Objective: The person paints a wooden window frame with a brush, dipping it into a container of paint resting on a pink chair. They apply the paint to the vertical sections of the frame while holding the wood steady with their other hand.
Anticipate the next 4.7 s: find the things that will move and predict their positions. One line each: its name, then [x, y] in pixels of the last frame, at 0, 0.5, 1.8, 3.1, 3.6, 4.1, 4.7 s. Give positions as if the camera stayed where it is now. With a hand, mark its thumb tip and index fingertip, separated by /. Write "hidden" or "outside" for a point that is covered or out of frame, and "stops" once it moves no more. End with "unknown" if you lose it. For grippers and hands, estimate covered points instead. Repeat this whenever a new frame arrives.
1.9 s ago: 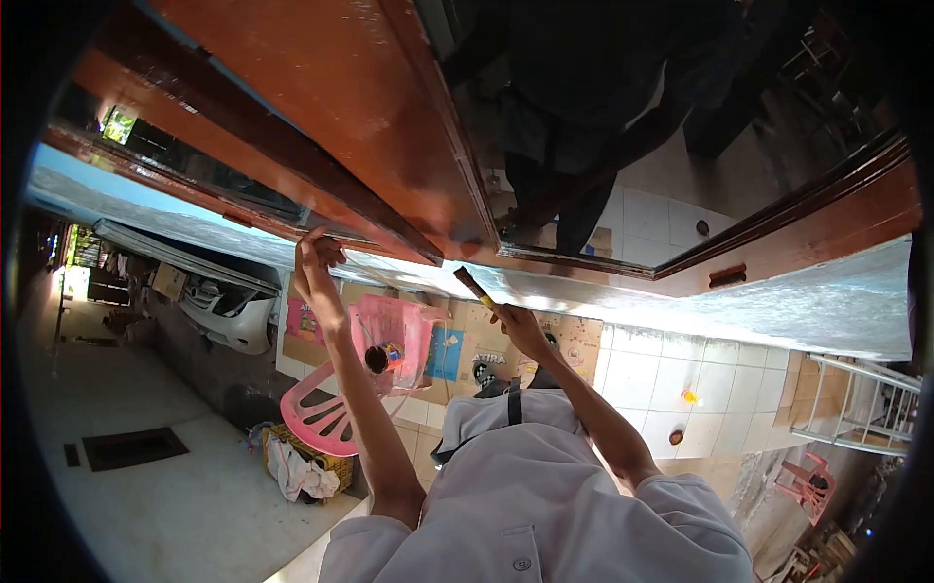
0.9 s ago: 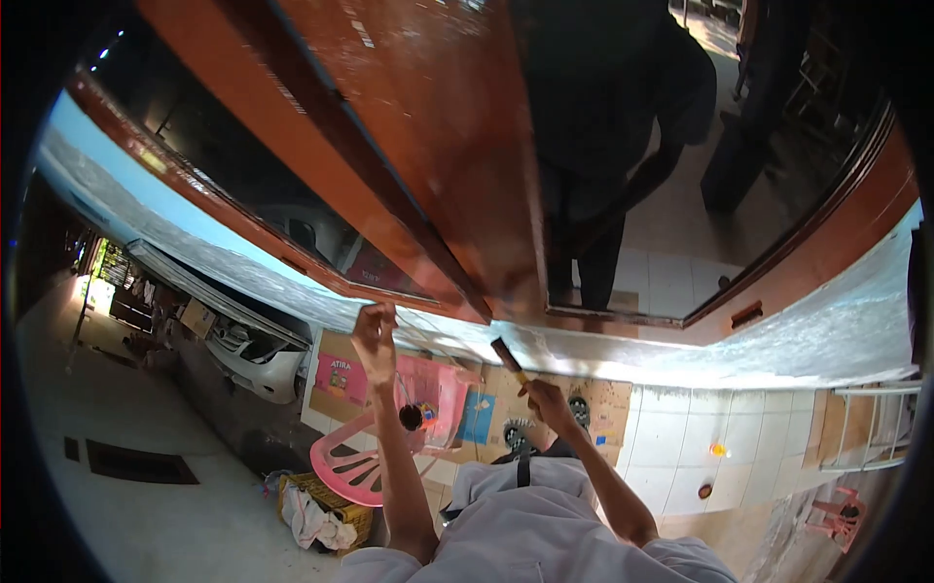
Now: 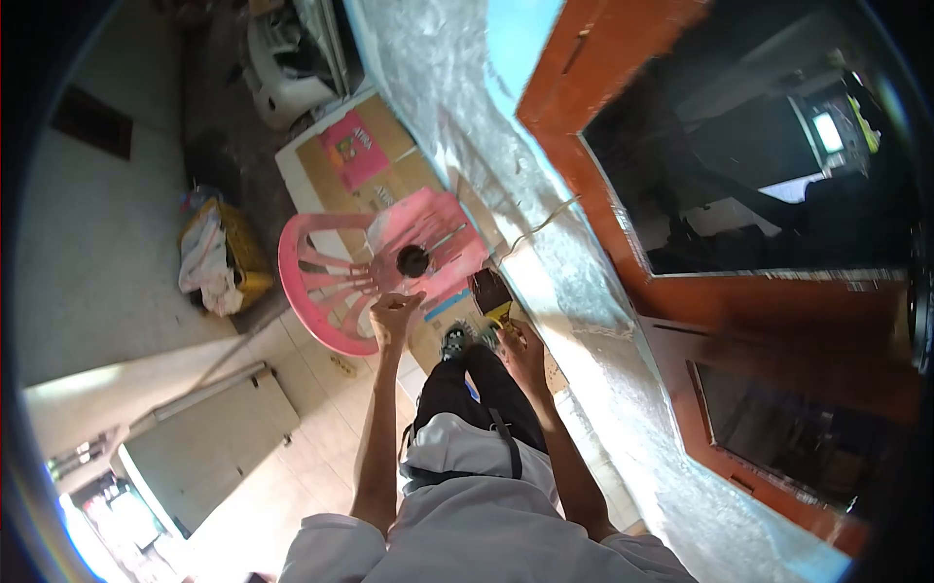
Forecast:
yellow-handled paintbrush: [499, 312] [451, 277] [407, 255] [426, 267] stops
left hand: [419, 295]/[411, 301] [403, 301]/[405, 303] [394, 281]/[400, 278] stops
right hand: [500, 330]/[502, 324] [462, 288]/[462, 283] [411, 254]/[417, 252] [439, 273]/[441, 269] [443, 277]/[444, 273] [444, 277]/[445, 274] [441, 279]/[442, 282]

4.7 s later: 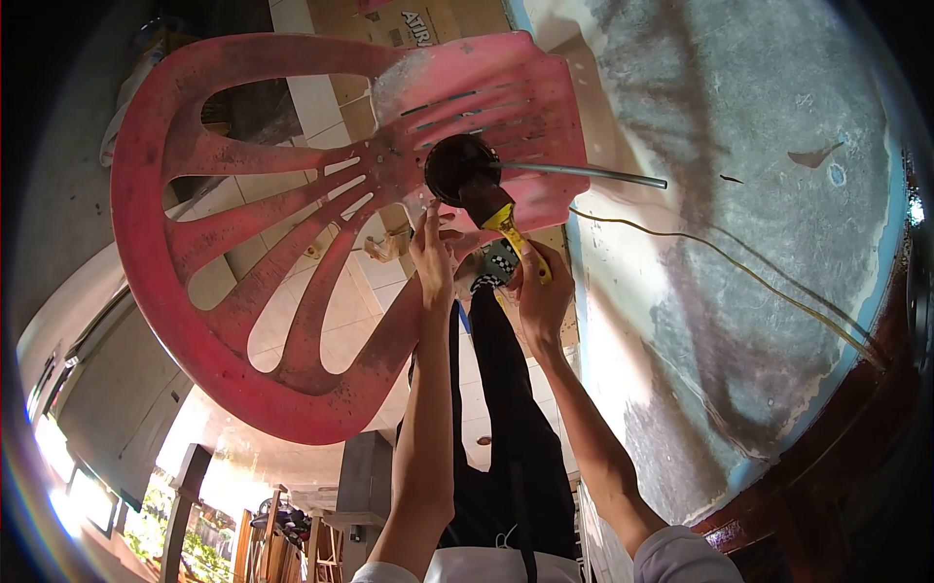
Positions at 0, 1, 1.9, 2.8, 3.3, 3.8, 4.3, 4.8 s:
yellow-handled paintbrush: [502, 220] [476, 179] [497, 203] [596, 301] [512, 229] [492, 206] [484, 207] [483, 207]
left hand: [429, 209]/[438, 197] [427, 205]/[429, 191] [423, 209]/[432, 194] [440, 238]/[456, 219] [418, 222]/[425, 211] [423, 214]/[431, 209] [440, 228]/[451, 223] [438, 229]/[447, 226]
right hand: [526, 249]/[521, 247] [490, 189]/[498, 180] [536, 226]/[523, 223] [637, 337]/[589, 300] [543, 273]/[547, 255] [512, 246]/[526, 233] [503, 245]/[521, 231] [503, 245]/[520, 226]

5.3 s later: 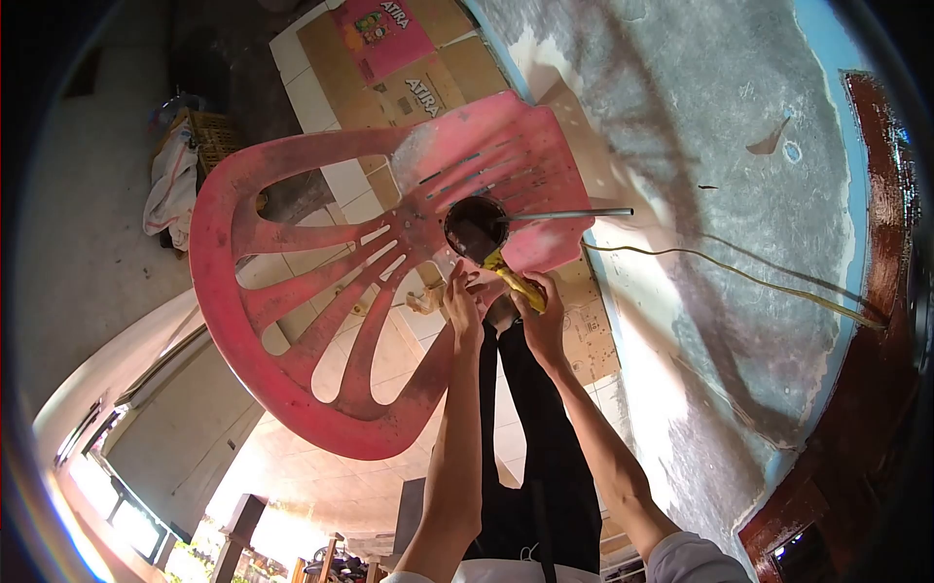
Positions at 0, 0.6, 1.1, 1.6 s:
left hand: [457, 272]/[461, 258] [452, 265]/[452, 250] [446, 264]/[444, 252] [442, 262]/[445, 250]
right hand: [515, 293]/[523, 274] [523, 289]/[526, 275] [528, 279]/[528, 267] [529, 279]/[528, 269]

